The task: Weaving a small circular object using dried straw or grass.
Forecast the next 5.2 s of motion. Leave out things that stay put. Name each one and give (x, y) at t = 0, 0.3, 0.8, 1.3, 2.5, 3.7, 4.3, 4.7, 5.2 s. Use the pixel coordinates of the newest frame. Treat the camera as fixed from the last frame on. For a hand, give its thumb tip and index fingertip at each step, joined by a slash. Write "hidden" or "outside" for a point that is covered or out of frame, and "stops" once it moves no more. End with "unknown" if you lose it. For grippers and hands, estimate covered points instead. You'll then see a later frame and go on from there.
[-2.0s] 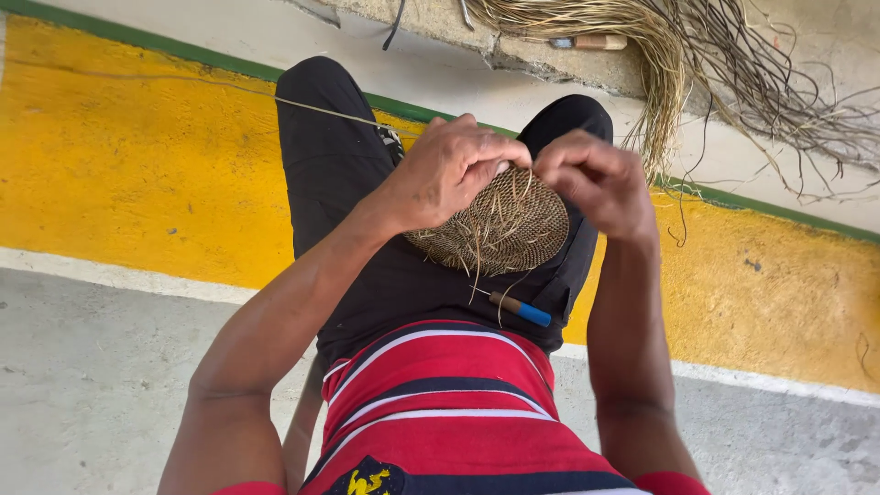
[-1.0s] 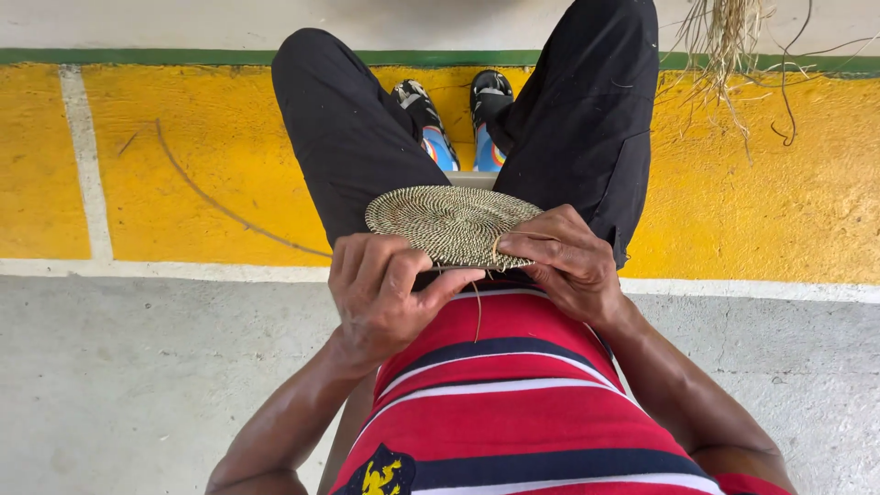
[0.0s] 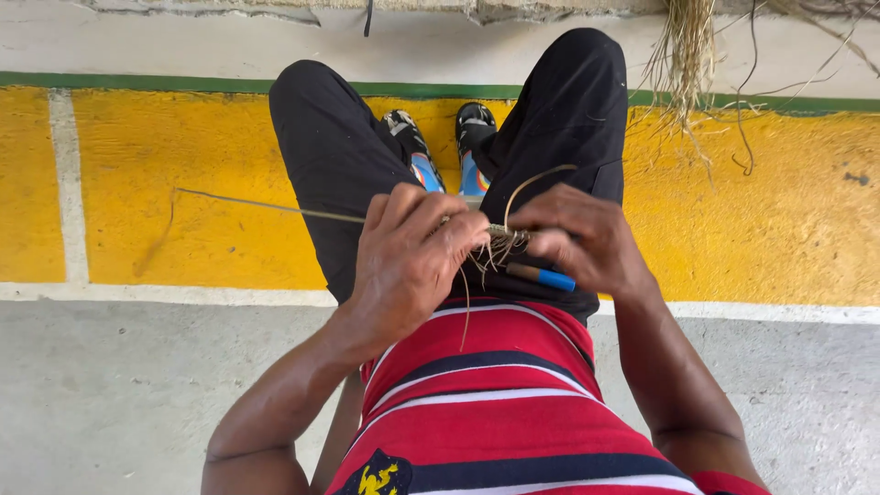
round woven straw disc: (481, 234) (481, 214) (468, 188) (472, 181) (473, 182) (470, 186) (492, 183) (489, 180) (480, 185)
left hand: (486, 241)/(484, 228) (492, 206)/(495, 188) (492, 153)/(514, 141) (502, 131)/(520, 125) (505, 140)/(525, 129) (502, 169)/(529, 157) (517, 145)/(506, 145) (504, 144)/(513, 135) (495, 142)/(522, 126)
right hand: (524, 255)/(518, 221) (523, 158)/(523, 182) (585, 182)/(563, 173) (535, 141)/(546, 136) (524, 144)/(532, 135) (527, 151)/(515, 139) (537, 95)/(533, 120) (551, 95)/(540, 119) (542, 151)/(537, 144)

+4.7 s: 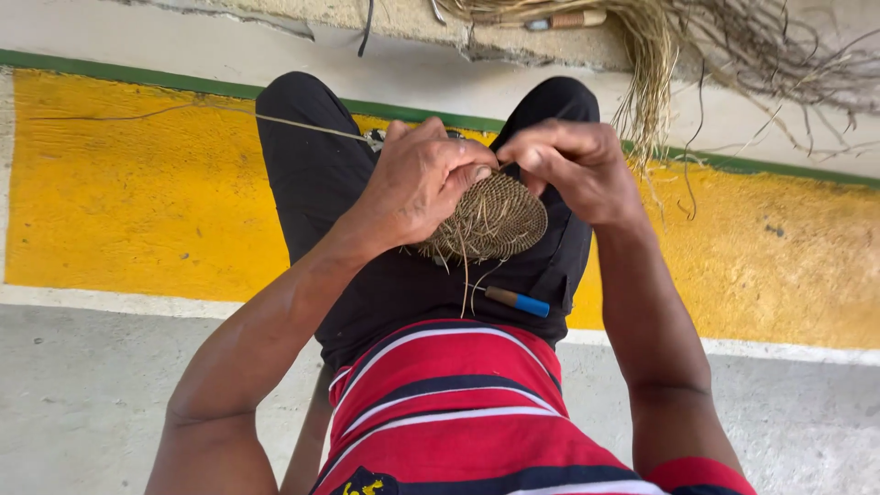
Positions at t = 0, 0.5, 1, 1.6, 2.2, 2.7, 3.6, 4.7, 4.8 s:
round woven straw disc: (467, 206) (459, 210) (456, 208) (456, 208) (461, 209) (459, 208) (477, 243) (469, 255) (459, 267)
left hand: (484, 174)/(493, 167) (476, 172)/(502, 160) (484, 172)/(506, 156) (487, 171)/(507, 153) (483, 177)/(503, 155) (472, 176)/(495, 150) (476, 241)/(478, 224) (476, 280)/(476, 253) (445, 301)/(444, 275)
right hand: (530, 135)/(518, 155) (519, 184)/(516, 177) (507, 175)/(510, 172) (506, 175)/(509, 163) (502, 175)/(508, 174) (489, 174)/(502, 175) (494, 224)/(497, 220) (497, 283)/(496, 260) (498, 303)/(494, 282)

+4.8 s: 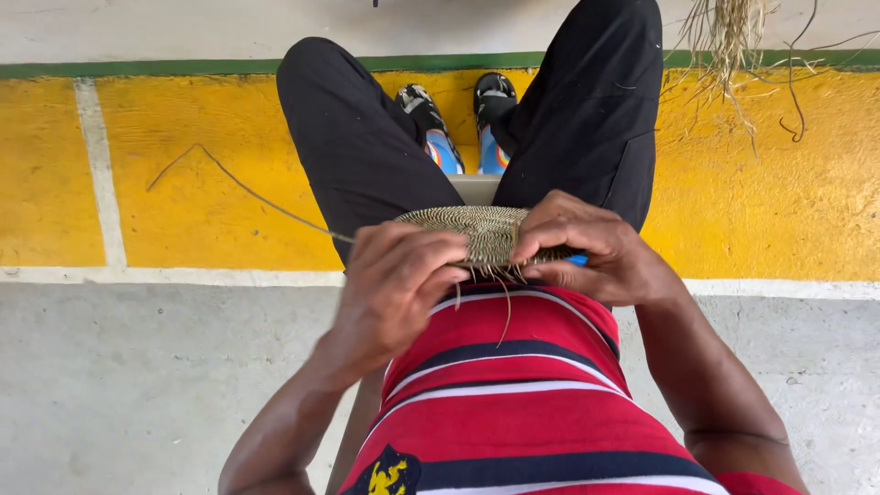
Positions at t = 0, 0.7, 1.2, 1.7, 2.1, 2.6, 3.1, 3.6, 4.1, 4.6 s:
round woven straw disc: (478, 237) (467, 235) (470, 189) (473, 178) (471, 184) (468, 181) (462, 176) (463, 181) (466, 177) (476, 193)
left hand: (466, 275)/(460, 249) (439, 251)/(418, 236) (473, 172)/(461, 142) (513, 150)/(510, 132) (512, 149)/(505, 140) (502, 139)/(516, 120) (507, 139)/(527, 128) (509, 137)/(527, 126) (515, 122)/(504, 116) (499, 158)/(483, 155)
right hand: (530, 268)/(521, 248) (550, 272)/(524, 258) (535, 178)/(518, 150) (531, 102)/(525, 119) (533, 108)/(528, 123) (556, 136)/(536, 133) (534, 151)/(545, 143) (527, 147)/(536, 144) (527, 135)/(537, 134) (531, 170)/(530, 126)

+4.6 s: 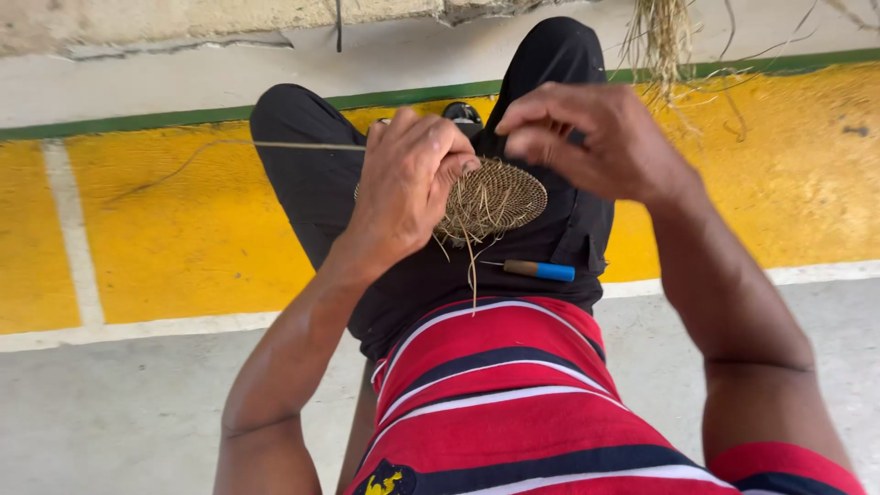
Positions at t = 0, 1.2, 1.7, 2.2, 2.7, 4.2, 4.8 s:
round woven straw disc: (461, 195) (460, 192) (455, 191) (448, 186) (432, 179) (436, 154) (444, 147)
awl with blue and wood handle: (535, 269) (535, 269) (535, 269) (535, 269) (535, 269) (522, 227) (485, 200)
left hand: (480, 161)/(465, 160) (469, 160)/(467, 161) (463, 154)/(455, 153) (455, 150)/(449, 145) (417, 138)/(433, 113) (427, 129)/(422, 114) (441, 144)/(430, 124)
right hand: (507, 167)/(504, 128) (561, 57)/(559, 73) (478, 141)/(476, 153) (465, 136)/(477, 136) (456, 137)/(447, 117) (503, 249)/(508, 212) (477, 181)/(466, 147)

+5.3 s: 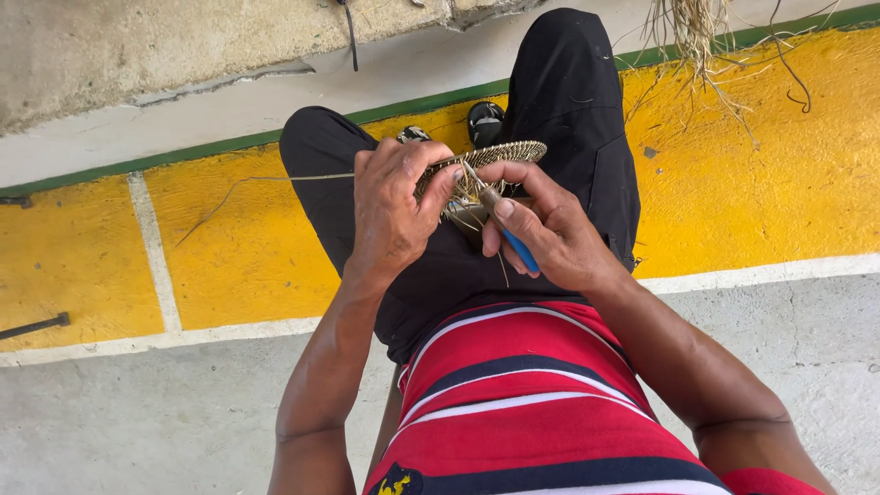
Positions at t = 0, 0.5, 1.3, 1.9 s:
awl with blue and wood handle: (503, 223) (504, 224) (493, 239) (482, 237)
left hand: (459, 170)/(450, 156) (466, 179)/(453, 160) (469, 188)/(456, 165) (464, 190)/(456, 163)

